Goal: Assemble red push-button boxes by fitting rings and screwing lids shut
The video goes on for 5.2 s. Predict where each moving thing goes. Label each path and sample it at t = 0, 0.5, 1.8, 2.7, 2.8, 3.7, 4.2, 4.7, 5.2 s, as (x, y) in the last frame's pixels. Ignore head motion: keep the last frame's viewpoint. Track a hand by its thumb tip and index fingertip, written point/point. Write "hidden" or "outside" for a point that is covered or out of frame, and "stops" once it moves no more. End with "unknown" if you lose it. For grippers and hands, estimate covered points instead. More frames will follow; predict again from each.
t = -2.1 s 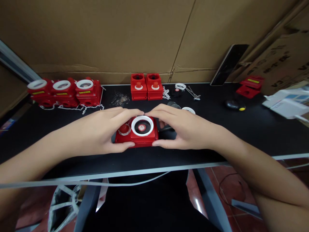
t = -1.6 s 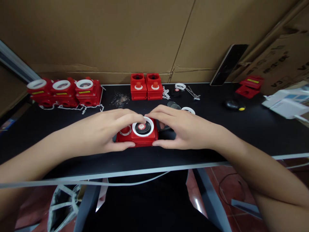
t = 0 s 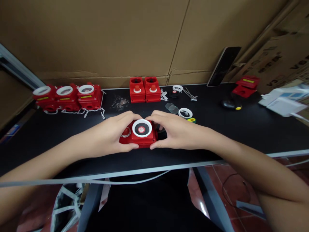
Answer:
left hand: (140, 145)/(141, 126) (142, 146)/(140, 126) (141, 144)/(142, 119) (140, 138)/(147, 127) (141, 139)/(145, 125) (140, 140)/(144, 123) (140, 141)/(144, 122) (140, 137)/(144, 120) (138, 137)/(145, 123)
right hand: (149, 149)/(143, 128) (177, 98)/(173, 95) (191, 109)/(190, 112) (159, 140)/(158, 139) (158, 143)/(158, 141) (159, 139)/(160, 139) (159, 138)/(160, 141) (160, 137)/(160, 142) (159, 136)/(160, 143)

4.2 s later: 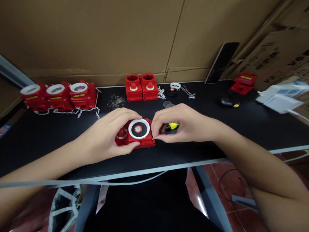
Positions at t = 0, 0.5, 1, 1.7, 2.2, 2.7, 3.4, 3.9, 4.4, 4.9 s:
green and yellow screwdriver: (175, 126) (175, 126) (175, 126) (175, 126) (177, 124) (188, 98) (183, 101) (185, 102) (181, 108) (178, 109)
left hand: (136, 142)/(140, 122) (137, 138)/(140, 120) (135, 137)/(142, 122) (136, 138)/(142, 123) (135, 138)/(140, 122) (135, 138)/(140, 121) (135, 136)/(138, 133) (134, 137)/(138, 134) (134, 137)/(134, 135) (135, 138)/(135, 136)
right hand: (156, 139)/(158, 141) (157, 137)/(158, 143) (156, 136)/(157, 143) (166, 130)/(169, 130) (183, 127)/(179, 126) (177, 108)/(183, 97) (181, 99)/(170, 92) (185, 103)/(167, 92) (176, 111)/(163, 96) (172, 115)/(162, 100)

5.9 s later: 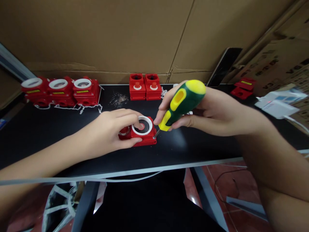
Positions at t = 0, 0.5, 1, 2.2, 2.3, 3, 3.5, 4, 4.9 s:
green and yellow screwdriver: (176, 111) (174, 108) (157, 109) (165, 104) (166, 104) (164, 104) (169, 107) (166, 105) (169, 104)
left hand: (140, 139)/(137, 133) (139, 137)/(136, 132) (139, 135)/(137, 130) (138, 134)/(134, 132) (139, 133)/(133, 132) (138, 135)/(137, 127) (140, 137)/(137, 121) (139, 136)/(140, 118) (139, 140)/(140, 115)
right hand: (169, 132)/(158, 116) (170, 127)/(155, 117) (151, 139)/(144, 112) (161, 131)/(148, 115) (159, 134)/(149, 114) (166, 120)/(140, 97) (156, 140)/(155, 109) (173, 119)/(148, 101) (171, 109)/(152, 85)

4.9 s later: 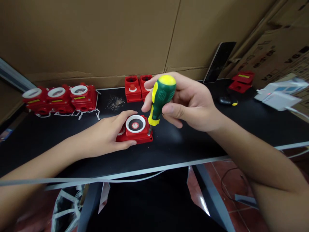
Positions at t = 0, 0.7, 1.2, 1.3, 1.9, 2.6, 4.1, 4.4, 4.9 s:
green and yellow screwdriver: (158, 106) (160, 108) (158, 108) (158, 109) (158, 112) (157, 112) (156, 114) (154, 113) (153, 113)
left hand: (137, 142)/(137, 117) (139, 143)/(135, 123) stops
right hand: (159, 111)/(141, 88) (148, 133)/(150, 107) (156, 118)/(140, 104) (156, 121)/(142, 107) (150, 142)/(155, 113) (157, 129)/(145, 122) (155, 130)/(143, 124) (144, 140)/(148, 117) (153, 132)/(141, 127)

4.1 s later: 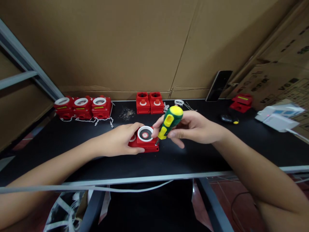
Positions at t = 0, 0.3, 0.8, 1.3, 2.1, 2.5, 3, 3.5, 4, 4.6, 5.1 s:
green and yellow screwdriver: (167, 125) (166, 124) (169, 124) (169, 121) (168, 120) (169, 119) (173, 123) (169, 122) (180, 119) (173, 121) (175, 119)
right hand: (166, 138)/(155, 132) (156, 146)/(159, 127) (164, 139)/(153, 135) (162, 137)/(151, 127) (160, 135)/(150, 126) (158, 141)/(157, 125) (164, 135)/(153, 129) (153, 144)/(160, 124) (163, 131)/(156, 127) (155, 144)/(156, 125) (150, 142)/(162, 122)

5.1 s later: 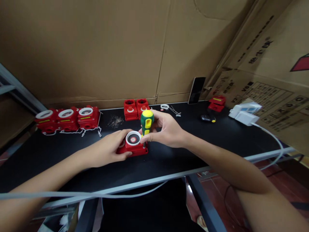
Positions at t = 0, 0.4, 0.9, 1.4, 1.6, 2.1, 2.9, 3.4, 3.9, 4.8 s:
green and yellow screwdriver: (146, 127) (146, 122) (146, 120) (202, 67) (195, 87) (190, 106) (188, 112) stops
right hand: (135, 148)/(147, 127) (133, 142)/(148, 124) (131, 135)/(149, 123) (177, 79)/(182, 84) (186, 92)/(187, 94) (184, 109)/(188, 112) (173, 104)/(174, 108) (171, 127)/(174, 127) (172, 127)/(172, 127) (162, 132)/(160, 130)

